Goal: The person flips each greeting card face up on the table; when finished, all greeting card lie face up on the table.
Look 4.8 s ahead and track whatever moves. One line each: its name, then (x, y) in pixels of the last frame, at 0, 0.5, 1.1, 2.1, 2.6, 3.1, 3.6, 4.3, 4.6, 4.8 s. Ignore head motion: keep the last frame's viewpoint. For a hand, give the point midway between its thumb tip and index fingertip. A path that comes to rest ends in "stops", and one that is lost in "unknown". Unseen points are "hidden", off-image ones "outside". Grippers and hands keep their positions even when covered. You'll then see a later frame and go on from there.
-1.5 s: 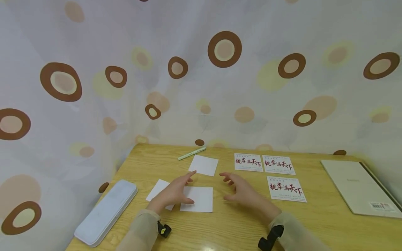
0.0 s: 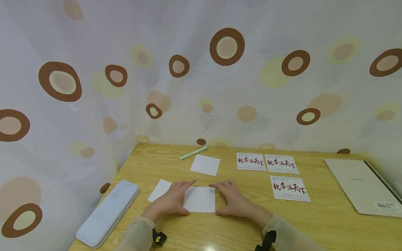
white greeting card with red calligraphy: (199, 199) (199, 199) (200, 201) (200, 202) (201, 202) (203, 203) (205, 202) (209, 203) stops
left hand: (199, 193) (198, 193) (198, 194) (200, 196) (201, 197) (205, 199) (207, 197) stops
right hand: (216, 196) (214, 197) (215, 197) (216, 197) (216, 197) (218, 198) (221, 197) (226, 195) stops

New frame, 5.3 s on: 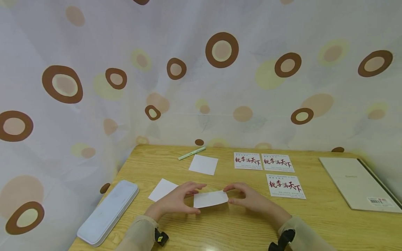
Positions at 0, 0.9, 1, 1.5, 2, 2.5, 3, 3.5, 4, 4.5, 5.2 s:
white greeting card with red calligraphy: (210, 199) (213, 196) (214, 196) (215, 192) (216, 191) (218, 191) (222, 191) (223, 192) (225, 189) (229, 187) (237, 184)
left hand: (208, 194) (208, 192) (208, 191) (208, 187) (208, 183) (209, 183) (212, 183) (214, 184) (215, 182) (220, 180) (226, 178)
right hand: (229, 193) (232, 187) (232, 187) (234, 182) (235, 182) (238, 182) (240, 179) (239, 179) (243, 180) (247, 179) (253, 176)

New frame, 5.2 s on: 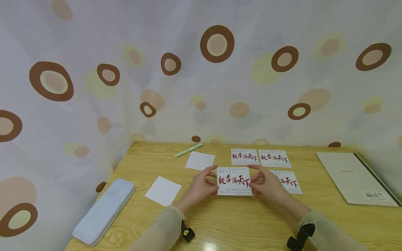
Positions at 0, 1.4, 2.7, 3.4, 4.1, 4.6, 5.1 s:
white greeting card with red calligraphy: (234, 181) (243, 178) (246, 179) stops
left hand: (222, 175) (231, 171) (233, 175) (236, 175) (239, 177) stops
right hand: (250, 173) (258, 174) (259, 177) stops

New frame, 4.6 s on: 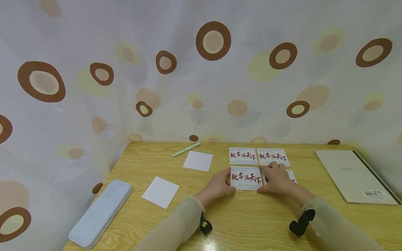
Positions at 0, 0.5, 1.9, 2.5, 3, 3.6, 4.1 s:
left hand: (236, 176) (237, 177) (211, 163) (194, 161) (191, 163) stops
right hand: (260, 177) (259, 176) (236, 166) (225, 165) (218, 165) (214, 163) (211, 163)

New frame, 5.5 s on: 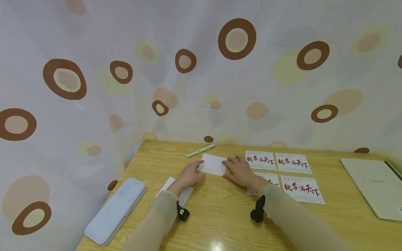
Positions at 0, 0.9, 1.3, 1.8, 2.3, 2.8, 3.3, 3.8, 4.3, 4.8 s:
right hand: (226, 167) (226, 167) (227, 167) (229, 164) (230, 163) (230, 162) (231, 162) (233, 161) stops

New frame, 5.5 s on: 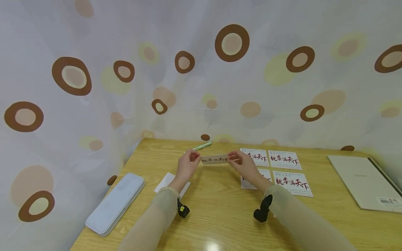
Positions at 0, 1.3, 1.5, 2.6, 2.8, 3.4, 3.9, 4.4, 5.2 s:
white greeting card with red calligraphy: (215, 160) (219, 158) (219, 159) (222, 158) (223, 158) (225, 156) (226, 156) (226, 155) (228, 153)
left hand: (205, 155) (208, 153) (208, 153) (211, 154) (212, 154) (214, 152) (216, 152) stops
right hand: (231, 157) (235, 155) (235, 156) (239, 153) (240, 153) (241, 152) (242, 151) stops

